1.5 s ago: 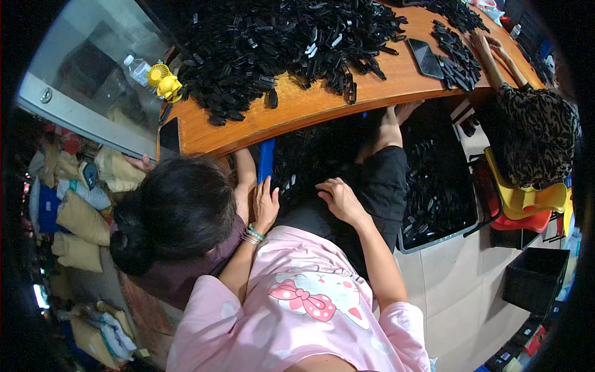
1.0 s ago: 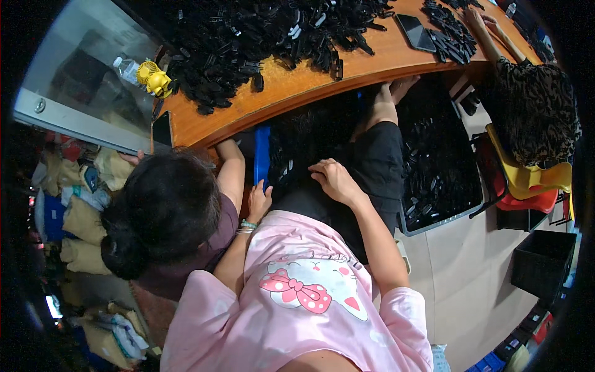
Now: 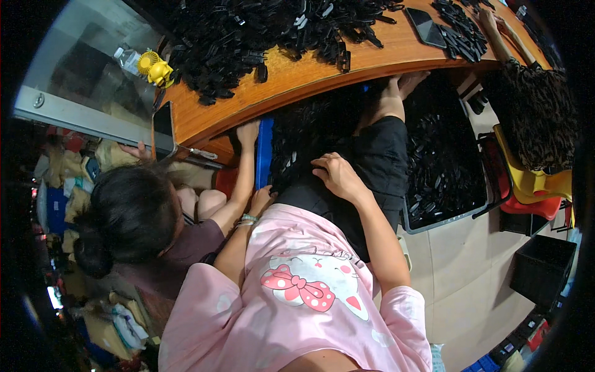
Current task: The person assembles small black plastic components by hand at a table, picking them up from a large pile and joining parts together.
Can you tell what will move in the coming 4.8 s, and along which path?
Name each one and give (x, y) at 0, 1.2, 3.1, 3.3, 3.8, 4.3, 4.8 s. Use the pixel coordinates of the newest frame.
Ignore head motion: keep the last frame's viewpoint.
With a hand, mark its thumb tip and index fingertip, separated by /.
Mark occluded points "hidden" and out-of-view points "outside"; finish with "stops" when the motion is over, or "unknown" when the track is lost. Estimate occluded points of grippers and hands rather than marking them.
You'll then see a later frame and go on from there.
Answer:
black plastic buckle base: hidden (263, 79) (272, 128) hidden hidden hidden hidden
black plastic buckle cover: hidden (297, 62) (277, 123) hidden hidden hidden hidden
black plastic buckle base: hidden (205, 100) (205, 100) (208, 101) (210, 113) (212, 116) (252, 114)
black plastic buckle cover: hidden hidden hidden hidden (361, 69) (354, 57) (270, 106)
left hand: (277, 191)/(270, 183) (264, 92)/(270, 73) (259, 118)/(264, 115) (209, 110)/(209, 100) (216, 117)/(208, 109) (223, 121)/(208, 114) (260, 124)/(255, 112)
right hand: (316, 169)/(315, 161) (301, 68)/(302, 61) (281, 129)/(280, 119) (292, 129)/(288, 118) (350, 66)/(358, 60) (349, 61)/(356, 49) (268, 115)/(262, 101)

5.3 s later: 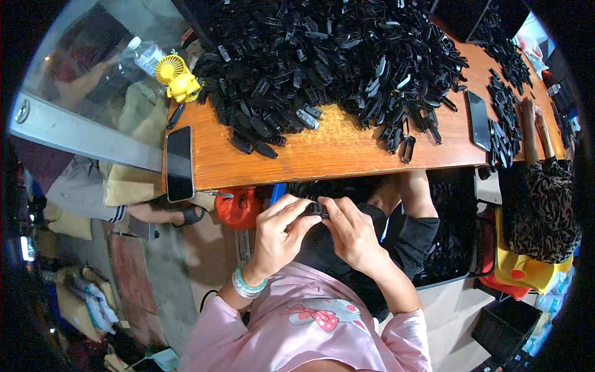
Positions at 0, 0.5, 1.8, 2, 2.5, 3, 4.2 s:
black plastic buckle base: (266, 150) (266, 150) (271, 157) (278, 168) (308, 198) (316, 208) (337, 204)
black plastic buckle cover: hidden hidden (422, 146) (426, 154) (408, 166) (346, 191) (346, 207)
left hand: (315, 216)/(310, 202) (318, 213)/(314, 192) (278, 160)/(269, 156) (286, 167)/(279, 159) (313, 202)/(309, 183) (316, 214)/(315, 195) (331, 213)/(330, 193)
right hand: (324, 221)/(322, 197) (323, 223)/(321, 191) (419, 153)/(417, 148) (419, 154)/(419, 148) (411, 164)/(408, 150) (349, 200)/(347, 177) (345, 217)/(344, 191)

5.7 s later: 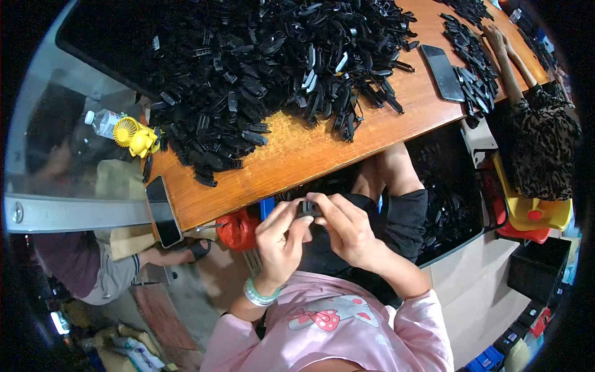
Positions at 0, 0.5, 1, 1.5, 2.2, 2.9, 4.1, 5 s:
black plastic buckle base: hidden hidden (211, 178) (214, 187) (288, 209) (291, 214) hidden hidden
black plastic buckle cover: hidden hidden hidden (358, 117) (303, 204) (294, 209) hidden hidden
black plastic buckle base: hidden hidden hidden (203, 181) (203, 181) (203, 181) (227, 191) (286, 217)
black plastic buckle cover: hidden hidden hidden hidden hidden hidden (378, 118) (307, 212)
left hand: (308, 213)/(305, 198) (296, 212)/(303, 196) (209, 186)/(204, 173) (206, 186)/(205, 180) (290, 216)/(284, 198) (296, 217)/(291, 195) (220, 194)/(222, 183) (294, 224)/(284, 206)
right hand: (315, 221)/(310, 194) (309, 219)/(314, 201) (371, 129)/(362, 110) (365, 123)/(360, 113) (306, 212)/(299, 188) (299, 221)/(300, 189) (378, 119)/(376, 106) (306, 221)/(297, 203)

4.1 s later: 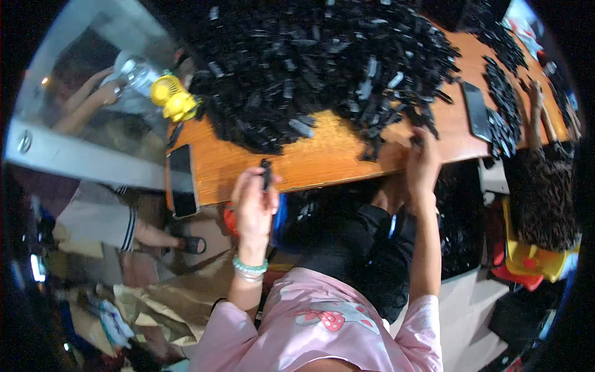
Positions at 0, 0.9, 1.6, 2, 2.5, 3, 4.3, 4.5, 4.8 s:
black plastic buckle base: (266, 174) (326, 210) (334, 212) (334, 218) hidden hidden hidden hidden hidden
black plastic buckle cover: (416, 139) (342, 211) (337, 209) (336, 215) hidden hidden hidden hidden hidden
black plastic buckle base: hidden hidden hidden hidden (274, 151) (291, 164) (344, 202) (345, 205) hidden
black plastic buckle cover: hidden hidden hidden hidden hidden (398, 112) (349, 199) (350, 203) hidden
left hand: (255, 176)/(260, 165) (327, 220)/(320, 200) (330, 212)/(331, 192) (327, 218)/(334, 204) (270, 155)/(270, 146) (288, 167)/(288, 160) (342, 201)/(343, 182) (341, 206)/(347, 192) (342, 175)/(342, 163)
right hand: (415, 140)/(416, 128) (339, 219)/(334, 200) (335, 221)/(343, 192) (336, 223)/(343, 208) (384, 159)/(383, 151) (396, 130)/(394, 118) (347, 213)/(354, 191) (350, 213)/(358, 196) (376, 169)/(378, 159)

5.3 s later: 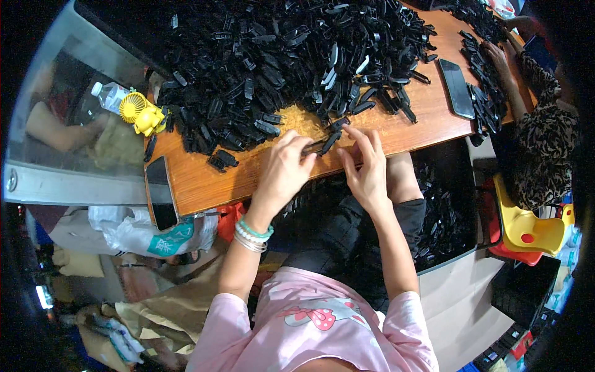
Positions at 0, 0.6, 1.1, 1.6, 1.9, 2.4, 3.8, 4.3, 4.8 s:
black plastic buckle cover: (313, 147) (342, 156) (334, 161) (317, 179) (326, 180) (320, 189) hidden hidden hidden
black plastic buckle base: (267, 127) (271, 132) (298, 151) (304, 179) (317, 180) (317, 193) hidden hidden hidden
black plastic buckle cover: (330, 142) (330, 142) (330, 142) (330, 142) (330, 142) (330, 142) (328, 175) (321, 192) (318, 201)
black plastic buckle base: hidden hidden (273, 133) (273, 133) (273, 133) (273, 133) (312, 178) (307, 190) (309, 200)
left hand: (309, 152)/(306, 139) (274, 138)/(277, 124) (289, 158)/(288, 147) (304, 185)/(301, 169) (315, 186)/(312, 175) (307, 193)/(319, 176) (308, 192)/(308, 171) (306, 197)/(304, 178) (310, 208)/(304, 188)
right hand: (342, 148)/(344, 127) (339, 157)/(333, 146) (327, 171)/(326, 150) (319, 191)/(317, 166) (330, 190)/(324, 165) (322, 195)/(331, 185) (326, 188)/(325, 162) (323, 201)/(316, 177) (324, 210)/(318, 185)

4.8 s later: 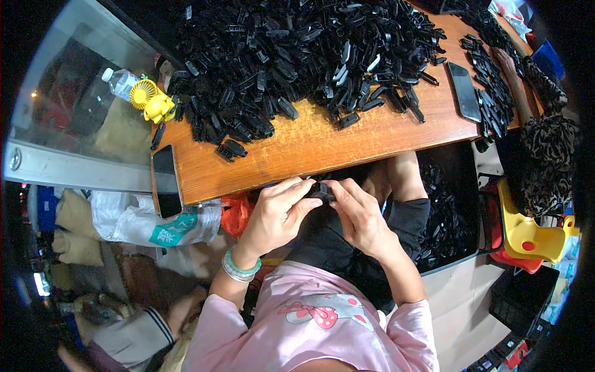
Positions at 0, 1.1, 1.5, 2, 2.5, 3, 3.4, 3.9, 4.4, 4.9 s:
black plastic buckle base: (349, 120) (353, 118) (322, 150) (333, 170) (335, 180) (316, 188) hidden hidden hidden hidden
black plastic buckle cover: (373, 104) (368, 108) (363, 128) (348, 172) (342, 181) (317, 186) hidden hidden hidden hidden
left hand: (318, 200)/(312, 179) (353, 128)/(352, 115) (327, 153)/(321, 137) (330, 180)/(326, 164) (340, 182)/(336, 164) (324, 186)/(332, 170) (300, 336)/(323, 315) (283, 368)/(313, 357) (354, 188)/(367, 157) (366, 187)/(385, 163)
right hand: (331, 203)/(327, 177) (380, 113)/(377, 99) (365, 140)/(370, 134) (345, 184)/(342, 157) (357, 180)/(349, 158) (343, 184)/(345, 176) (325, 198)/(319, 179) (350, 155)/(347, 145) (343, 50)/(335, 42) outside

